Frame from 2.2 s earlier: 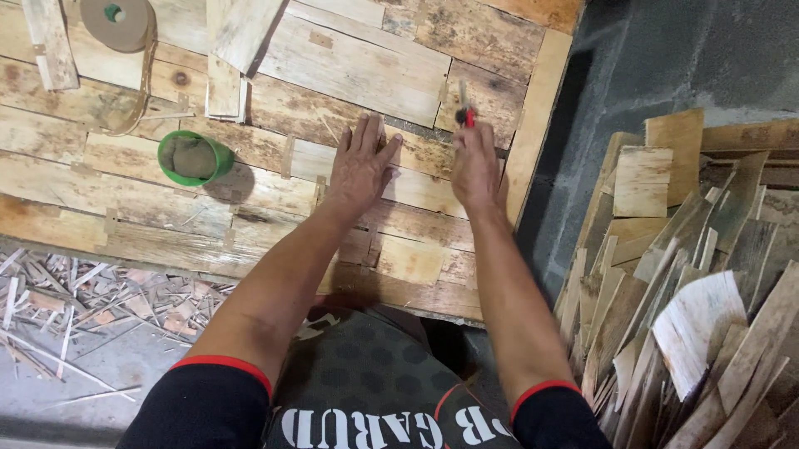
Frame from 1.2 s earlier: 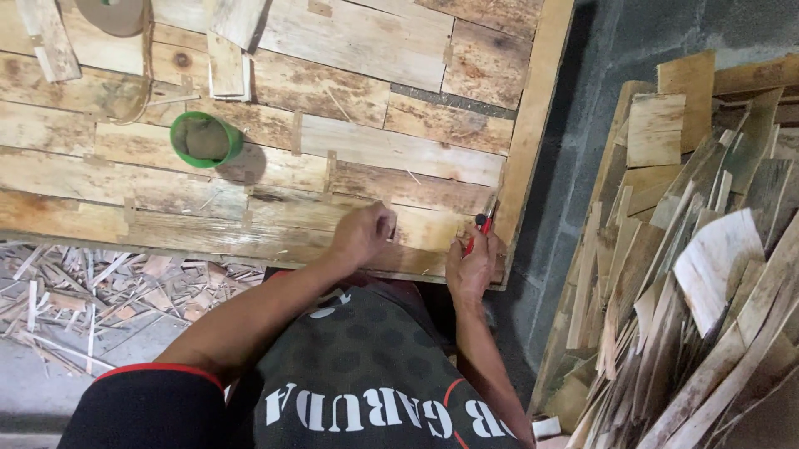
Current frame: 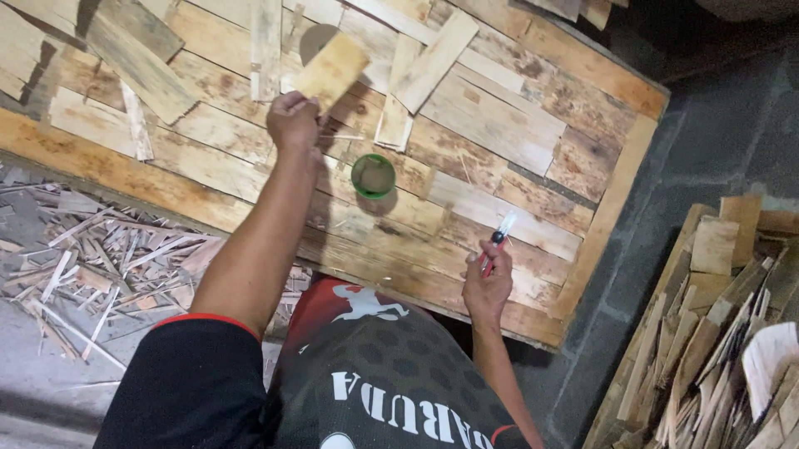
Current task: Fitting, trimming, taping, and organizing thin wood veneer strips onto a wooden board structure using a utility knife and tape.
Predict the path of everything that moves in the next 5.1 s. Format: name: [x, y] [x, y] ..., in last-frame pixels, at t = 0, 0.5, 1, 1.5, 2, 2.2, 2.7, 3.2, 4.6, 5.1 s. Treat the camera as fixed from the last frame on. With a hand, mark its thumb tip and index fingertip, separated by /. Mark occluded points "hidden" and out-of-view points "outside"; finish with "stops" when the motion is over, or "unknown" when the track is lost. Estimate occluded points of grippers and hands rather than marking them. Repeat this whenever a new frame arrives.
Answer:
red utility knife: [498, 238] [469, 238] [470, 239] [472, 230] [473, 229] [478, 235] [490, 244] [518, 233] [605, 217] [606, 209]
short wide yellowish veneer piece: [331, 71] [246, 48] [252, 39] stops
pale whitish veneer strip: [434, 60] [434, 60] [441, 47] [347, 13] [318, 17] stops
long cream veneer strip: [399, 95] [399, 95] [399, 95] [399, 95] [403, 96] [396, 71] [348, 36] [450, 183] [542, 194] [544, 191]
left hand: [317, 100]/[306, 92] [284, 52]/[265, 44] [416, 98]/[405, 57] [363, 39]/[338, 15] [413, 111]/[392, 54] [404, 93]/[383, 54] [349, 30]/[352, 40] [459, 200]/[456, 193] [499, 181]/[504, 175] [505, 178]/[509, 172]
right hand: [473, 258]/[482, 246] [448, 254]/[455, 245] [447, 253]/[456, 243] [449, 244]/[456, 235] [450, 245]/[458, 233] [456, 250]/[464, 239] [468, 259]/[474, 249] [494, 244]/[500, 232] [588, 225]/[592, 214] [589, 225]/[591, 210]

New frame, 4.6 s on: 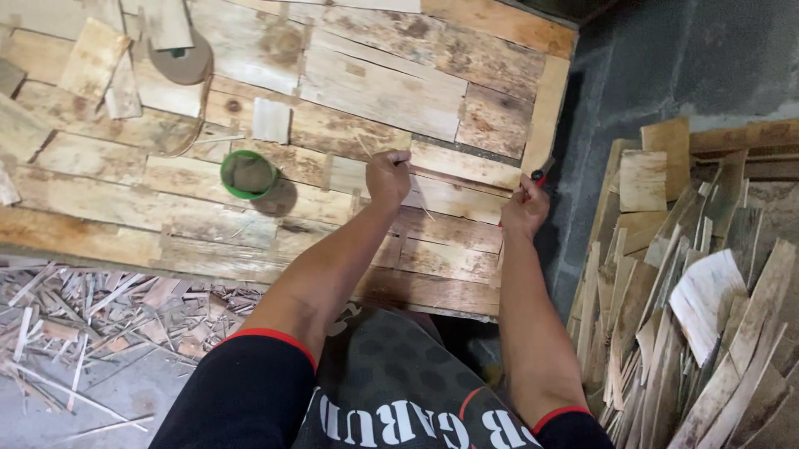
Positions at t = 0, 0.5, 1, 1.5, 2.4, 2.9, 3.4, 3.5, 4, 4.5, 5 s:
red utility knife: [538, 177] [540, 168] [538, 168] [537, 169] [460, 113] [419, 136] [379, 121] [373, 117] [370, 106] [456, 109] [382, 116]
long cream veneer strip: [464, 166] [480, 153] [483, 149] [482, 151] [392, 180] [359, 138] [345, 124] [341, 125] [332, 112] [345, 118] [341, 114]
left hand: [404, 163]/[409, 155] [410, 159]/[414, 151] [409, 159]/[411, 148] [409, 159]/[410, 149] [374, 226]/[374, 218] [378, 180]/[376, 178] [370, 186]/[370, 160] [375, 197]/[375, 152] [374, 191]/[375, 149] [360, 183]/[374, 149] [366, 186]/[371, 147]
right hand: [522, 189]/[525, 177] [524, 189]/[524, 172] [523, 187]/[523, 169] [520, 182]/[526, 170] [441, 140]/[438, 128] [416, 162]/[409, 143] [385, 148]/[387, 110] [381, 143]/[381, 105] [384, 137]/[379, 96] [451, 140]/[467, 101] [390, 144]/[389, 108]

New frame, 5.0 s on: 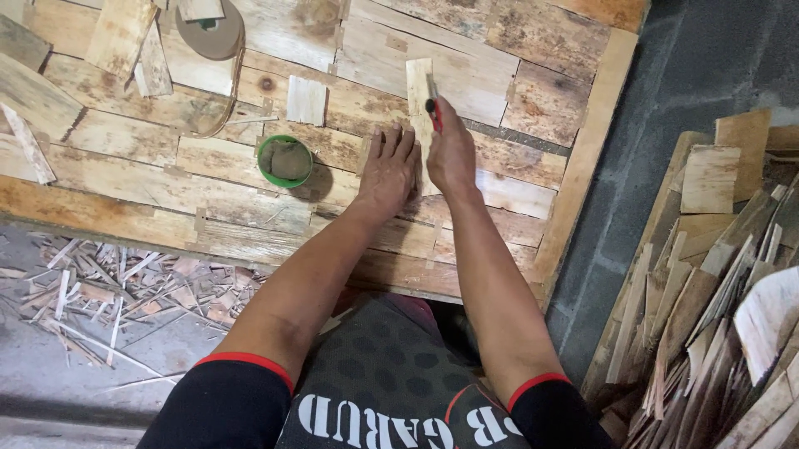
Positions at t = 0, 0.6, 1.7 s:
red utility knife: [432, 106] [458, 115] [443, 119]
right hand: [438, 137]/[440, 98] [458, 141]/[462, 107] [437, 147]/[455, 112]

